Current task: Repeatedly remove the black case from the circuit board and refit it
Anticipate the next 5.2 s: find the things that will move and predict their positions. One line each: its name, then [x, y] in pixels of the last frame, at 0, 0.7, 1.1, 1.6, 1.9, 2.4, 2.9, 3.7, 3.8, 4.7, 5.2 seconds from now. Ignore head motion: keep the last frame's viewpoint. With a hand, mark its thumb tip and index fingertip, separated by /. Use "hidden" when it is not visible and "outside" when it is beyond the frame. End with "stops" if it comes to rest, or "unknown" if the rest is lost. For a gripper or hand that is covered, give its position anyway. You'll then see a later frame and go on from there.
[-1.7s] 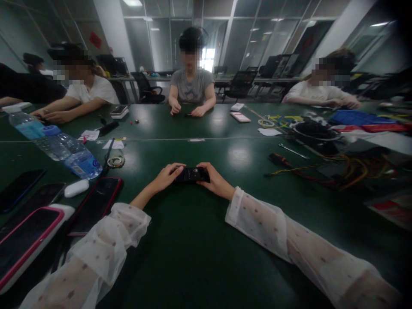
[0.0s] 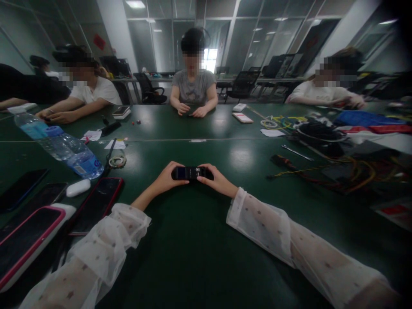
black plastic case: [191, 173] [192, 173] [195, 170] [209, 159] [208, 162] [208, 162] [208, 158] [194, 170] [194, 170] [193, 174] [193, 174]
right hand: [199, 179]/[198, 168] [200, 180]/[199, 166] [200, 176]/[202, 164] [211, 166]/[218, 158] [210, 168]/[217, 159] [210, 169]/[218, 158] [210, 165]/[218, 156] [200, 177]/[202, 161] [199, 177]/[201, 162] [199, 182]/[199, 167] [199, 183]/[198, 169]

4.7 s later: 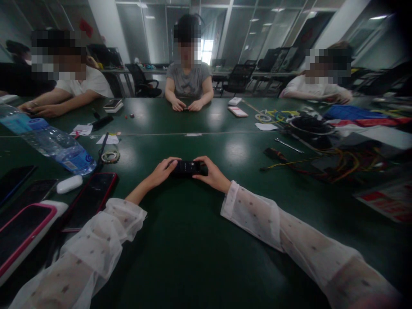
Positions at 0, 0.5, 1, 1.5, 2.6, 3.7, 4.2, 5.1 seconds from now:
left hand: [177, 162]/[181, 161] [177, 161]/[181, 163] [177, 161]/[181, 164] [177, 161]/[180, 164] [183, 173]/[180, 161] stops

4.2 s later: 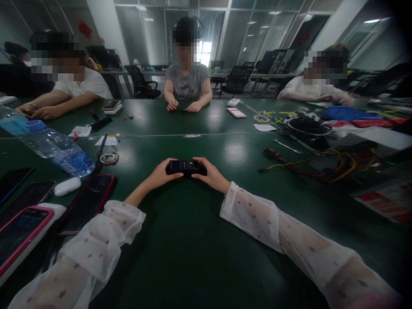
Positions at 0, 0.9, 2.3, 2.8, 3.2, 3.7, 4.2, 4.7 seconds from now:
black plastic case: [186, 167] [186, 167] [189, 166] [200, 151] [202, 157] [203, 157] [202, 152] [192, 161]
right hand: [193, 176]/[193, 159] [193, 176]/[193, 160] [194, 173]/[195, 159] [202, 162]/[210, 151] [204, 163]/[211, 154] [205, 164]/[213, 151] [204, 161]/[211, 150] [197, 169]/[199, 153]

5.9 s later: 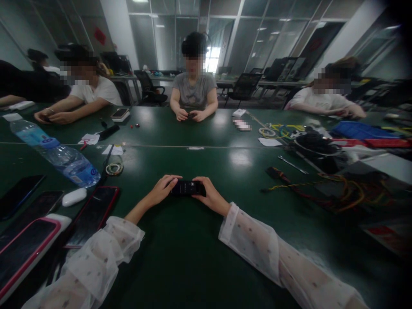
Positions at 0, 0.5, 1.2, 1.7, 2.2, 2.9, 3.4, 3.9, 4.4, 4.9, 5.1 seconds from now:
black plastic case: [187, 187] [188, 188] [188, 188] [185, 186] [184, 187] [200, 173] [204, 173] stops
left hand: [176, 179]/[182, 178] [177, 180]/[182, 179] [177, 180]/[181, 180] [182, 195]/[179, 176] [180, 196]/[177, 182] stops
right hand: [195, 195]/[193, 181] [193, 196]/[193, 180] [191, 195]/[191, 182] [191, 194]/[191, 181] [190, 192]/[191, 182] [203, 178]/[204, 170] [204, 179]/[213, 170] [215, 173]/[222, 171] [216, 173]/[222, 183] [215, 174]/[221, 184] [215, 173]/[220, 180]

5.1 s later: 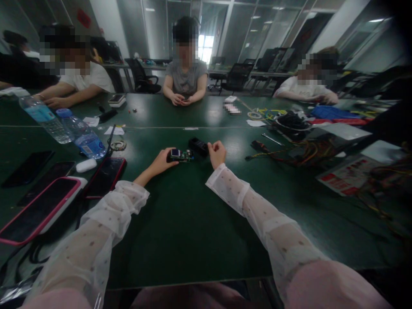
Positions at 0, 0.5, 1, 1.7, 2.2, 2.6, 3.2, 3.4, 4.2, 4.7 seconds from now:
black plastic case: [200, 147] [200, 145] [200, 140] [184, 151] [181, 156] [184, 157] stops
left hand: [177, 163]/[176, 149] [178, 164]/[176, 149] [177, 163]/[176, 149] [178, 164]/[175, 147] [179, 162]/[175, 146] [174, 150]/[177, 151] stops
right hand: [209, 143]/[213, 149] [198, 147]/[206, 143] [200, 147]/[207, 139] [190, 156]/[190, 142] [187, 162]/[188, 146] [186, 165]/[188, 152] stops

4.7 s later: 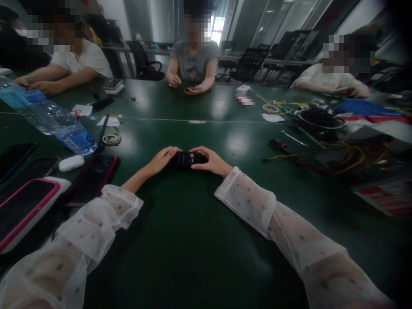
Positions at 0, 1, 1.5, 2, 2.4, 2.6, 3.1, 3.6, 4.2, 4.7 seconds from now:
black plastic case: [187, 159] [185, 155] [186, 153] [188, 152] [209, 137] [209, 143] [209, 143] [206, 143] [202, 156] [204, 163]
left hand: [176, 148]/[182, 152] [182, 164]/[177, 149] [182, 163]/[177, 150] [181, 165]/[177, 142] [179, 163]/[178, 145] [179, 163]/[179, 145] [179, 164]/[172, 146] [174, 166]/[171, 151] [172, 172]/[170, 160] [168, 186]/[167, 171]
right hand: [193, 168]/[191, 152] [191, 163]/[189, 150] [192, 163]/[192, 146] [193, 161]/[195, 147] [209, 146]/[217, 136] [211, 148]/[220, 139] [210, 150]/[219, 140] [206, 150]/[214, 140] [204, 165]/[209, 151] [205, 175]/[212, 160]

